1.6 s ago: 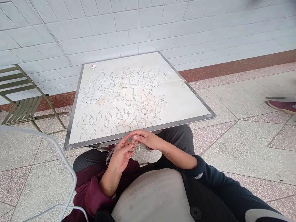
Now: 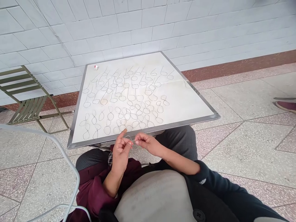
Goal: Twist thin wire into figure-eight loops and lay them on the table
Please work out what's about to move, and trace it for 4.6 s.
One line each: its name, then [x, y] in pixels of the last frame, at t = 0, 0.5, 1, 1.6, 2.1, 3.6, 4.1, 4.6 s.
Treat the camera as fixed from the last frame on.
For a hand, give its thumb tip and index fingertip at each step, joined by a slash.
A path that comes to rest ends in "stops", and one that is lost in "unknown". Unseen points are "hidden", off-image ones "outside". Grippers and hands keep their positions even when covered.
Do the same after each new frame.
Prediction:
thin wire figure-eight loop: [132, 141] [131, 140] [132, 140] [176, 108] [170, 111] stops
thin wire piece: hidden hidden hidden hidden hidden hidden [187, 82] [179, 105]
left hand: [131, 141]/[126, 130] [130, 140]/[124, 130] [128, 140]/[126, 131] [135, 141]/[134, 136] [136, 142]/[136, 138] [138, 143]/[143, 144] unknown
right hand: [135, 142]/[136, 143] [136, 142]/[134, 141] [136, 141]/[135, 140] [179, 109]/[177, 109] [175, 113]/[173, 112] [182, 97]/[178, 99] [187, 85]/[184, 86] [184, 99]/[182, 102]

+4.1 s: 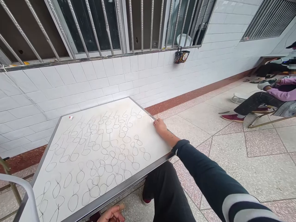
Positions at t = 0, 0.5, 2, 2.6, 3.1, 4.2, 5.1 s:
thin wire piece: [154, 121] [150, 148] outside [107, 217] [113, 221] [115, 221] [117, 219]
right hand: [155, 124]/[154, 125] [152, 142]/[151, 145] outside [110, 221]/[111, 216] [111, 216]/[108, 205] [119, 218]/outside [119, 210]/[115, 211]

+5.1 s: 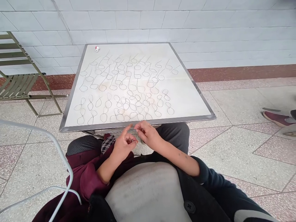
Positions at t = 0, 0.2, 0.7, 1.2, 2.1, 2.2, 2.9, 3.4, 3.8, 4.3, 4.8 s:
thin wire piece: [136, 135] [136, 134] [132, 129] [129, 131] stops
left hand: [138, 141]/[132, 125] [139, 142]/[134, 126] [135, 139]/[133, 127] [136, 142]/[131, 126] [128, 134]/[122, 121] [126, 132]/[121, 121] [125, 132]/[123, 122] [124, 130]/[124, 122] [125, 131]/[126, 123] [127, 132]/[125, 122] [126, 131]/[124, 121]
right hand: [138, 131]/[135, 130] [137, 129]/[137, 128] [135, 127]/[131, 123] [135, 132]/[135, 135] [130, 128]/[130, 129] [129, 127]/[130, 127] [130, 127]/[130, 126] [130, 126]/[131, 125] [130, 127]/[131, 125] [130, 126]/[132, 123] [130, 127]/[128, 125]

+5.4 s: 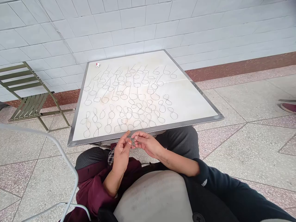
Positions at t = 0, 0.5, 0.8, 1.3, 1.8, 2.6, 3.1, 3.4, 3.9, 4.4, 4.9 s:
right hand: [135, 137]/[133, 138] [134, 138]/[131, 137] [132, 144]/[132, 137] [131, 142]/[132, 137] [137, 136]/[138, 130] [138, 138]/[138, 132] [138, 139]/[137, 133] [137, 140]/[137, 134] [137, 140]/[137, 134] [137, 142]/[136, 136] [136, 140]/[133, 135]

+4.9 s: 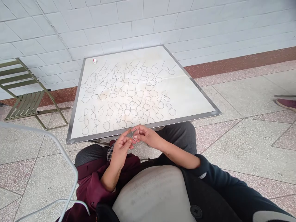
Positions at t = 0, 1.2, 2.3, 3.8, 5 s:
right hand: [134, 137]/[132, 132] [134, 141]/[131, 134] [132, 137]/[131, 132] [134, 135]/[133, 139] [133, 136]/[130, 135]

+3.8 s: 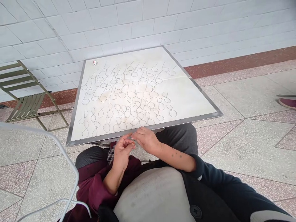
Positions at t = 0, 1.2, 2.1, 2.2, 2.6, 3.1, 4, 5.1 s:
left hand: [134, 143]/[131, 134] [133, 143]/[128, 133] [132, 142]/[129, 134] [133, 142]/[129, 134] [134, 143]/[131, 135] [135, 143]/[132, 135] [133, 141]/[129, 134] [129, 141]/[124, 133]
right hand: [134, 137]/[133, 141] [133, 139]/[131, 138] [134, 139]/[134, 140] [134, 140]/[134, 141] [131, 141]/[130, 142] [132, 137]/[132, 140] [130, 136]/[129, 137] [131, 143]/[132, 142]

